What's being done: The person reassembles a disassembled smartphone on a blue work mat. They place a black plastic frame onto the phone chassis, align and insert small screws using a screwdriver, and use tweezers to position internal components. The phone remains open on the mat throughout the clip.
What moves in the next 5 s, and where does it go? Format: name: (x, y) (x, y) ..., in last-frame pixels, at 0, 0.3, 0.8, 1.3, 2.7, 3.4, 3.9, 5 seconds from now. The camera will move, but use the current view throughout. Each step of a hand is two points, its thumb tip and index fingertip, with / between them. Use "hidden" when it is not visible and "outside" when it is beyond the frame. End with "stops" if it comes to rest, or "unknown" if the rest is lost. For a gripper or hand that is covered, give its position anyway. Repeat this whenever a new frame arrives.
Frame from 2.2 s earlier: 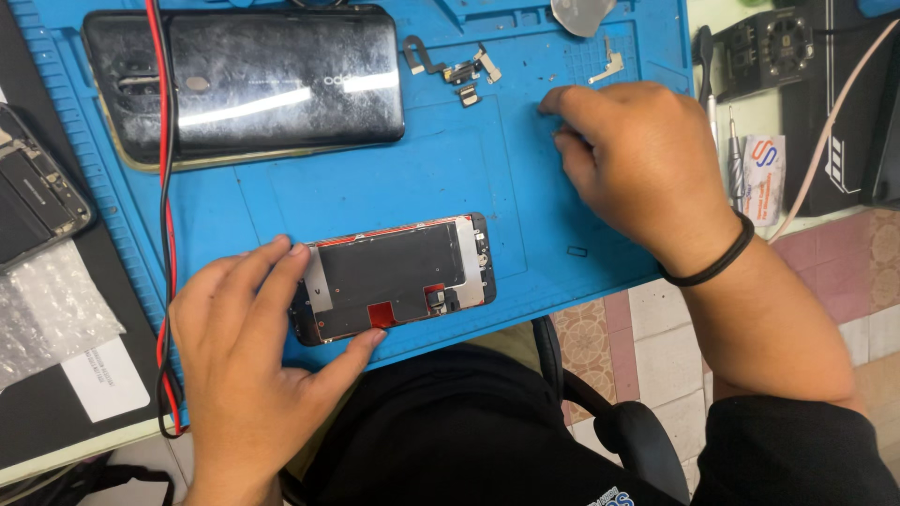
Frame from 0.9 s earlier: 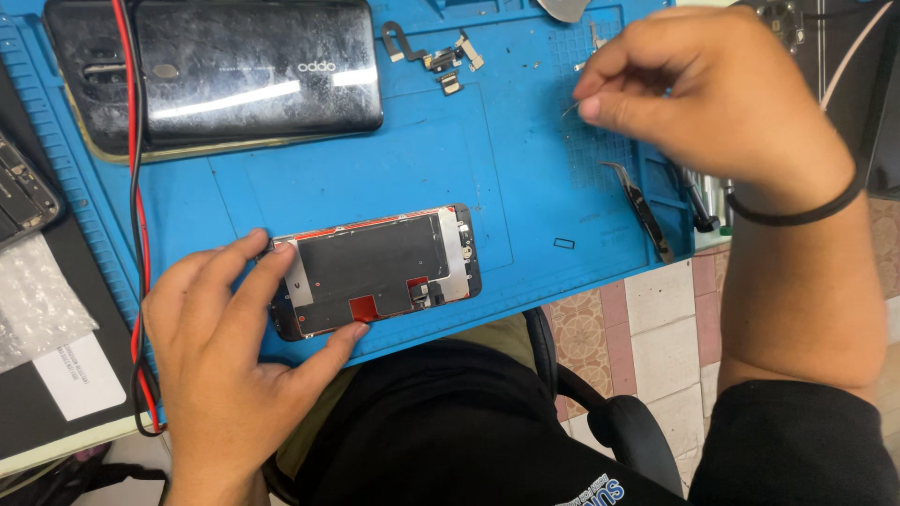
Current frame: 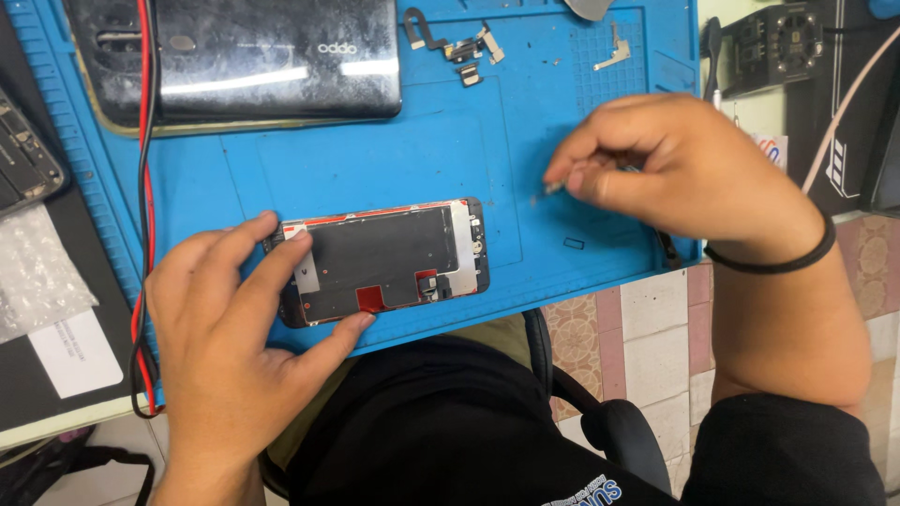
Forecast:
small metal bracket: (548, 190) (499, 247) (482, 230) hidden (478, 240) stops
right hand: (568, 182)/(553, 180) (510, 235)/(490, 224) (490, 217)/(476, 193) (492, 223)/(478, 202) (490, 251)/(482, 221) (503, 257)/(482, 234) (504, 257)/(476, 233) (506, 254)/(485, 225)

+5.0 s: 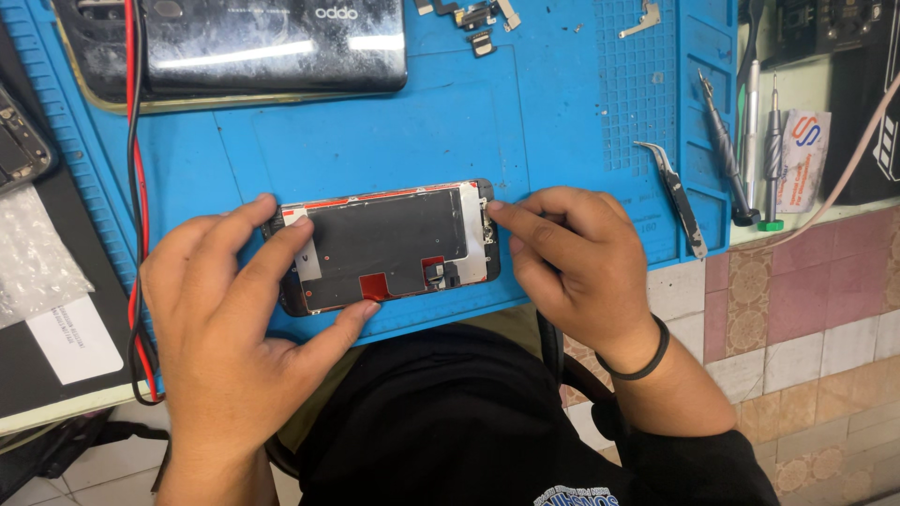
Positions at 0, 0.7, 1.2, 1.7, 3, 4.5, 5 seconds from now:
left hand: (364, 310)/(300, 232) (364, 312)/(298, 235) (367, 314)/(301, 237) (368, 313)/(303, 235) (355, 312)/(291, 236) (361, 316)/(295, 238) (336, 311)/(277, 232)
right hand: (519, 240)/(497, 209) (499, 253)/(497, 197) (495, 250)/(493, 199) (502, 251)/(503, 196) (504, 241)/(507, 203) (507, 247)/(500, 202) (564, 246)/(567, 216)

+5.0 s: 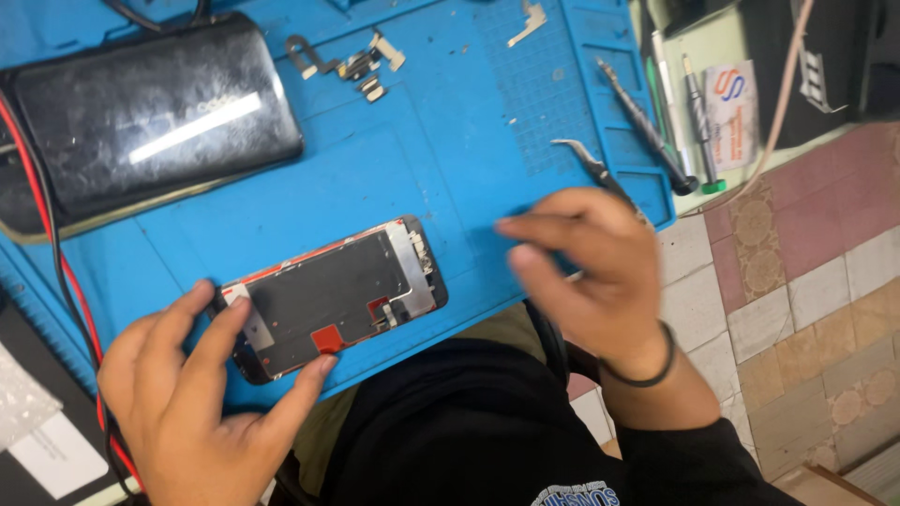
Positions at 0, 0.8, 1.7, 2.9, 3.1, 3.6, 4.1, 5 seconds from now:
gray screwdriver with green cap: (699, 122) (699, 122) (696, 108) (610, 188) (605, 186) (589, 145) (584, 199) (517, 304)
gray screwdriver with black cap: (644, 126) (662, 114) (634, 125) stops
left hand: (317, 361)/(238, 302) (313, 362)/(234, 309) (303, 364)/(228, 312) (336, 355)/(254, 303) (334, 360)/(254, 308) (337, 355)/(257, 301) (290, 366)/(197, 366) (425, 351)/(318, 268)
right hand: (516, 251)/(510, 223) (662, 146)/(670, 123) (708, 125)/(722, 110) (610, 196)/(624, 172) (591, 179)/(608, 164) (592, 150)/(596, 123) (606, 205)/(610, 183) (544, 287)/(530, 279)

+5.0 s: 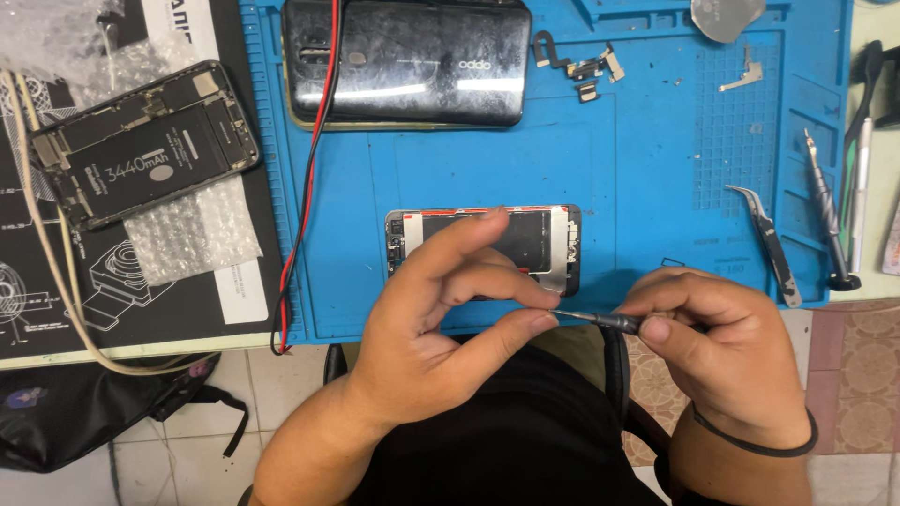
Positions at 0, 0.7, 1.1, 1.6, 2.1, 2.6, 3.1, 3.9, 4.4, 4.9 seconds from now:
gray screwdriver with green cap: (633, 325) (596, 346) (585, 349) (587, 350) (589, 360) (757, 315) (731, 255) (642, 229) (625, 227) hidden
left hand: (544, 329)/(498, 220) (508, 350)/(410, 210) (494, 349)/(393, 228) (494, 349)/(419, 253) (505, 390)/(433, 232) (560, 354)/(552, 261) (567, 355)/(562, 243) (570, 353)/(569, 243) stops
right hand: (647, 326)/(635, 314) (609, 350)/(596, 337) (597, 352)/(584, 339) (589, 367)/(593, 333) (600, 367)/(594, 343) (780, 340)/(798, 302) (755, 287)/(759, 252) (663, 247)/(667, 227) (649, 250)/(667, 235) (687, 258)/(640, 200)

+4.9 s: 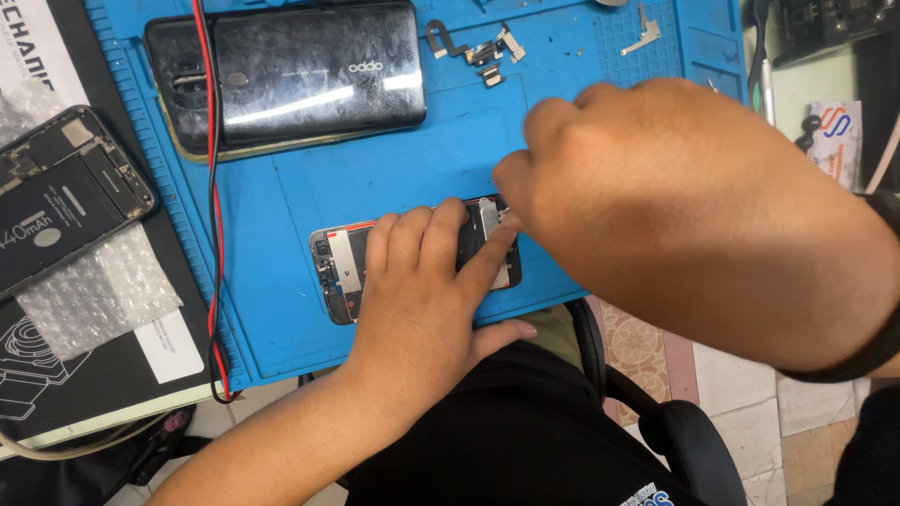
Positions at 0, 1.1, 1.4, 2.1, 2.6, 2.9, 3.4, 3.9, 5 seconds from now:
gray screwdriver with green cap: hidden (532, 206) (722, 139) (700, 143) (695, 207) (648, 255) (637, 268) (634, 275) (616, 292)
left hand: (529, 338)/(509, 225) (528, 338)/(510, 236) (526, 346)/(507, 246) (519, 350)/(489, 253) (506, 279)/(467, 188) (530, 296)/(471, 190) (521, 298)/(480, 204) (527, 309)/(484, 217) (529, 344)/(478, 226)
right hand: (624, 225)/(569, 175) (576, 230)/(591, 196) (710, 163)/(754, 119) (691, 149)/(729, 134) (693, 219)/(719, 186) (663, 271)/(678, 230) (651, 286)/(665, 243) (645, 292)/(656, 251) (629, 312)/(638, 275)

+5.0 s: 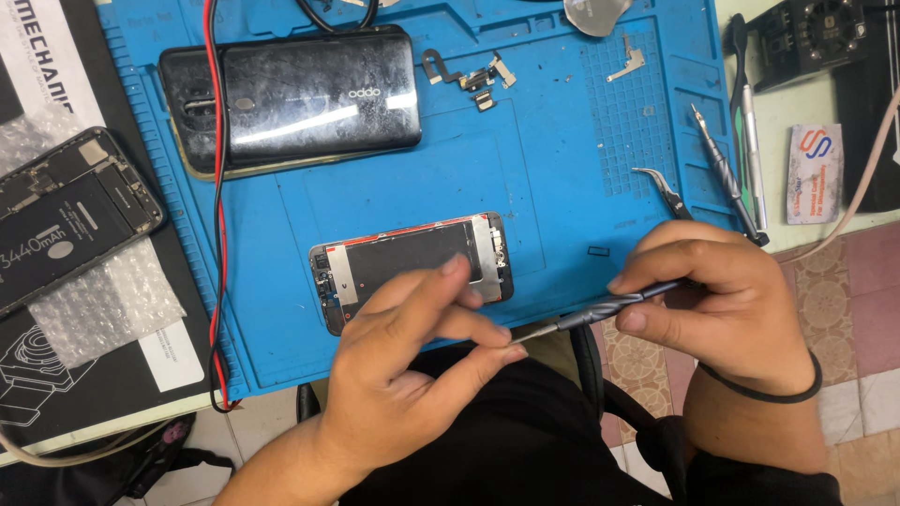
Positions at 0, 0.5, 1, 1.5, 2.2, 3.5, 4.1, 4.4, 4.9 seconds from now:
gray screwdriver with green cap: (607, 306) (655, 246) (581, 242) (564, 241) (525, 245) (702, 173) (695, 192) (645, 221) (637, 229)
left hand: (521, 357)/(468, 243) (498, 230)/(484, 170) (492, 238)/(488, 160) (494, 239)/(490, 148) (498, 238)/(489, 155) (495, 244)/(472, 179) (510, 217)/(499, 170) (535, 226)/(533, 189) (535, 226)/(525, 214)
right hand: (621, 326)/(628, 290) (666, 264)/(686, 228) (600, 259)/(608, 234) (582, 254)/(597, 236) (591, 240)/(610, 251) (703, 185)/(733, 172) (703, 205)/(736, 186) (657, 228)/(676, 214) (647, 236)/(667, 214)

